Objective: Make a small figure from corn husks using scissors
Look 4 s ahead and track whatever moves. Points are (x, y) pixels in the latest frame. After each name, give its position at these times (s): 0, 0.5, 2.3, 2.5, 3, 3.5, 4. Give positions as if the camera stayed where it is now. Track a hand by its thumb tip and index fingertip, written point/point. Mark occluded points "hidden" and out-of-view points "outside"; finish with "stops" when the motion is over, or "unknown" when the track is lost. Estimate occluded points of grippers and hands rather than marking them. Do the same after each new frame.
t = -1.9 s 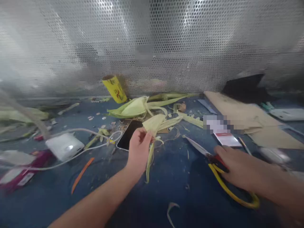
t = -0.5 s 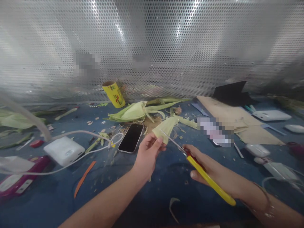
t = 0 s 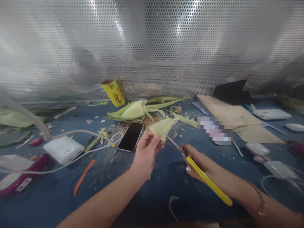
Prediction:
scissors with red and yellow handles: (191, 161) (188, 162) hidden (205, 138) (189, 156) (188, 158) (197, 141)
small corn husk piece: (162, 129) (162, 127) (163, 136) (163, 136) (161, 136) (162, 137) (157, 132)
left hand: (160, 134)/(158, 135) (162, 135)/(160, 137) (168, 138)/(165, 140) (168, 138)/(164, 140) (164, 136)/(161, 139) (166, 137)/(164, 141) (160, 133)/(156, 137)

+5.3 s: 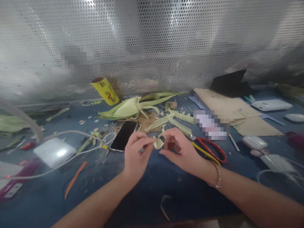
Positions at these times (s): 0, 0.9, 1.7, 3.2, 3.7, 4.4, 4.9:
left hand: (154, 143)/(158, 142) (158, 148)/(163, 145) (161, 147)/(162, 147) (161, 142)/(156, 141) (159, 141)/(158, 142) (160, 142)/(159, 141) (161, 144)/(161, 144)
right hand: (162, 152)/(163, 138) (161, 147)/(162, 144) (165, 140)/(168, 144) (163, 141)/(165, 143) (166, 142)/(169, 143) (166, 139)/(164, 139) (167, 138)/(168, 139)

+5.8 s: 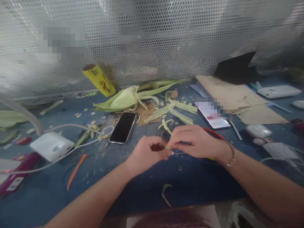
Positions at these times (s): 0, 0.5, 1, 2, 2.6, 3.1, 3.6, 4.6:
scissors with red and yellow handles: (210, 133) (199, 134) (206, 124) (185, 139) (180, 143) (189, 122) (213, 123) (213, 123)
small corn husk piece: (168, 148) (154, 133) (149, 126) (146, 121) (151, 124) (148, 125) (163, 135) (172, 124)
long knotted corn husk figure: (166, 128) (166, 128) (166, 128) (166, 128) (166, 128) (166, 128) (166, 128) (173, 135)
left hand: (174, 152)/(168, 153) (162, 135)/(158, 140) (155, 127)/(157, 129) (146, 123)/(151, 129) (150, 126)/(154, 134) (150, 124)/(154, 130) (164, 135)/(164, 145) (160, 133)/(160, 124)
right hand: (171, 145)/(168, 150) (204, 138)/(205, 135) (210, 127)/(212, 129) (185, 150)/(184, 139) (178, 151)/(182, 145) (187, 127)/(195, 128) (171, 141)/(162, 129) (179, 124)/(176, 124)

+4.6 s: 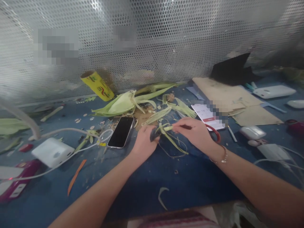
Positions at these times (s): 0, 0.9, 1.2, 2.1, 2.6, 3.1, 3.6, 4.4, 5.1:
small corn husk piece: (168, 129) (168, 126) (165, 139) (163, 144) (161, 145) (161, 147) (161, 145) (158, 150) (159, 147)
long knotted corn husk figure: (170, 139) (173, 139) (170, 150) (170, 156) (167, 163) (167, 169) (166, 169) (158, 176) (156, 171)
thin twine string: (171, 156) (171, 156) (171, 156) (183, 176) (177, 178) (178, 181) (175, 181) (165, 172) (165, 168)
left hand: (157, 137)/(157, 128) (167, 129)/(170, 130) (169, 140)/(166, 132) (173, 151)/(168, 145) (175, 155)/(167, 141) (171, 151)/(165, 144) (169, 146)/(166, 145) (170, 152)/(167, 146) (171, 151)/(166, 147)
right hand: (174, 128)/(172, 129) (174, 126)/(173, 126) (173, 139)/(171, 141) (173, 141)/(167, 141) (172, 142)/(167, 143) (170, 145)/(165, 148) (169, 148)/(171, 150) (170, 146)/(166, 149) (173, 144)/(167, 149)

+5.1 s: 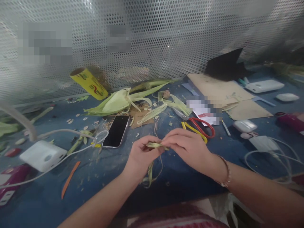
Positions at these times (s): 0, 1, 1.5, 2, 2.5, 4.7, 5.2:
small corn husk piece: (154, 145) (130, 126) (128, 125) (123, 123) (130, 122) (120, 140) (120, 139)
long knotted corn husk figure: (151, 170) (127, 146) (124, 146) (122, 144) (133, 143) (136, 162) (137, 161)
thin twine string: (161, 166) (156, 149) (153, 153) (161, 150) (171, 134) (181, 151) (181, 151)
left hand: (166, 148)/(161, 144) (129, 124)/(125, 125) (125, 122)/(121, 123) (120, 120)/(117, 122) (124, 122)/(121, 123) (119, 137)/(117, 133) (119, 139)/(117, 133)
right hand: (168, 141)/(162, 147) (186, 105)/(182, 107) (156, 152)/(150, 146) (170, 150)/(169, 152) (177, 129)/(187, 134) unknown

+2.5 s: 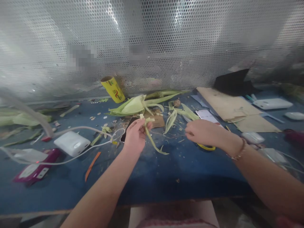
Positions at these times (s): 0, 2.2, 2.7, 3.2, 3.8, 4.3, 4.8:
scissors with red and yellow handles: (203, 144) (203, 144) (203, 144) (198, 131) (197, 126) (203, 149) (199, 152)
small corn husk piece: (149, 120) (146, 130) (146, 130) (150, 130) (155, 123) (155, 120) (157, 122)
long knotted corn husk figure: (151, 138) (158, 149) (158, 148) (162, 148) (164, 138) (160, 132) (160, 131)
thin twine string: (183, 134) (175, 154) stops
left hand: (144, 120)/(143, 120) (147, 127)/(143, 126) (147, 128)/(143, 126) (147, 129)/(144, 125) (148, 122)/(146, 120) (148, 120)/(145, 121) (151, 122)/(148, 121)

